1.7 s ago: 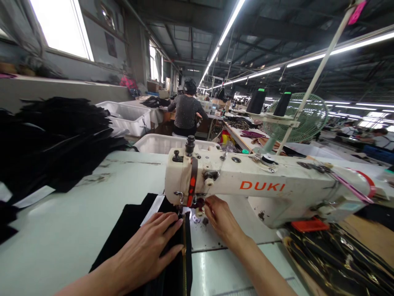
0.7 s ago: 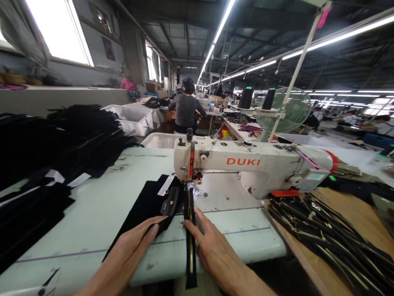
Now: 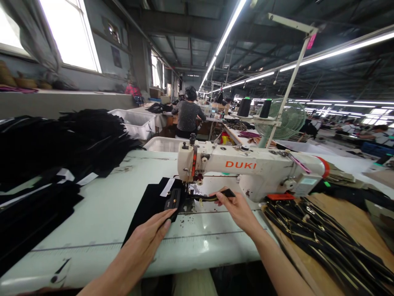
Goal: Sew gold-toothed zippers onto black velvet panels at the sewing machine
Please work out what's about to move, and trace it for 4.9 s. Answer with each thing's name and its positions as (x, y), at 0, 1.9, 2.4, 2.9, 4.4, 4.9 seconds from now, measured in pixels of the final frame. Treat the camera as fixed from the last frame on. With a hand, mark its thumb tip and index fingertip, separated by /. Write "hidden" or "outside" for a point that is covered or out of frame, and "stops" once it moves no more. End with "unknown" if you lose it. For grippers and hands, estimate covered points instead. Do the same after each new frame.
black velvet panel with flap and white label: (154, 207) hidden hidden (163, 195) (166, 199) (158, 196)
gold-toothed black zipper: (208, 198) (189, 220) (189, 211) (189, 208) (188, 218) (188, 211)
right hand: (216, 194)/(210, 201) (203, 220)/(190, 216) (196, 204)/(184, 196) (196, 205)/(194, 202) (191, 183)/(193, 182) (197, 203)/(189, 197)

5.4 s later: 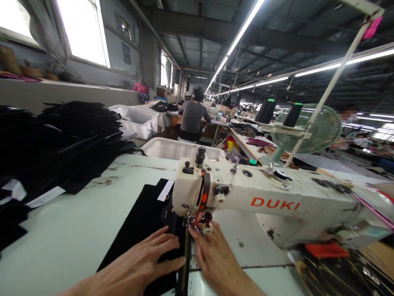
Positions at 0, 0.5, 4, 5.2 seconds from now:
black velvet panel with flap and white label: (150, 222) (151, 211) (242, 293) outside
gold-toothed black zipper: (186, 253) (186, 243) (177, 283) (184, 248)
left hand: outside/(189, 262) (167, 287)/(185, 244) unknown
right hand: (200, 246)/(187, 228) (197, 253)/(185, 244) (195, 282)/(181, 268) (168, 285)/(164, 263)

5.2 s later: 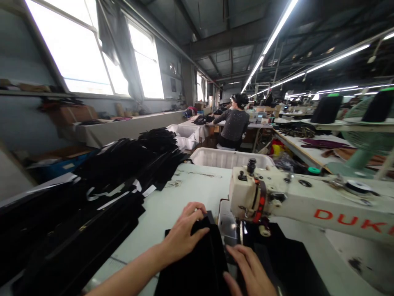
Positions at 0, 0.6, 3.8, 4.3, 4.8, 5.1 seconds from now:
black velvet panel with flap and white label: (284, 267) (284, 267) (284, 267) (284, 267) (288, 265) (291, 260)
gold-toothed black zipper: (241, 243) (246, 251) (247, 279) (247, 284) (247, 273) (245, 262)
plain black velvet panel: (194, 263) (196, 263) (206, 253) (206, 256) (206, 250) (206, 242)
left hand: (204, 228)/(202, 228) (204, 230)/(207, 232) (238, 274)/(249, 252) (235, 278)/(248, 252) (233, 276)/(249, 251) (229, 280)/(248, 251)
right hand: (233, 268)/(227, 249) (228, 264)/(219, 253) (345, 292)/(305, 270) unknown

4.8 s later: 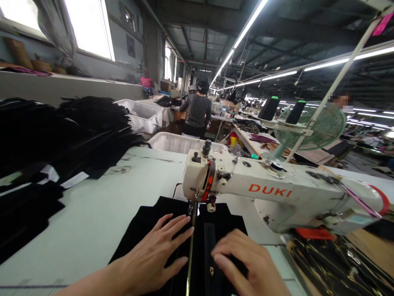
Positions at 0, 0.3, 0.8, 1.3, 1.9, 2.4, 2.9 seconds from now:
black velvet panel with flap and white label: (223, 238) (227, 233) (226, 227) (226, 225) (227, 222) stops
gold-toothed black zipper: (191, 251) (191, 241) (190, 239) (190, 239) (191, 231) stops
plain black velvet panel: (151, 240) (152, 231) (153, 228) (152, 226) (158, 219) stops
left hand: (178, 257)/(196, 231) (174, 262)/(195, 230) (175, 256)/(195, 225) (175, 254)/(195, 224) (171, 240)/(195, 218) (172, 244)/(194, 220) (177, 250)/(195, 216)
right hand: (215, 256)/(210, 250) (195, 247)/(191, 226) (194, 238)/(191, 220) (193, 237)/(191, 218) (195, 236)/(192, 223) (196, 236)/(192, 222) (199, 224)/(193, 215)

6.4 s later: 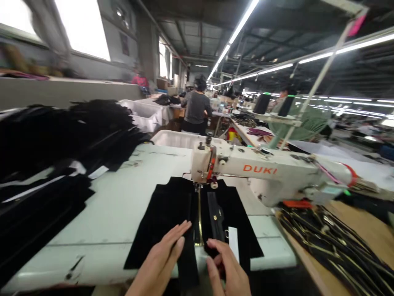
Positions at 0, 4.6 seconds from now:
left hand: (185, 237)/(192, 224) (186, 255)/(200, 244)
right hand: (214, 260)/(209, 245) (211, 249)/(199, 245)

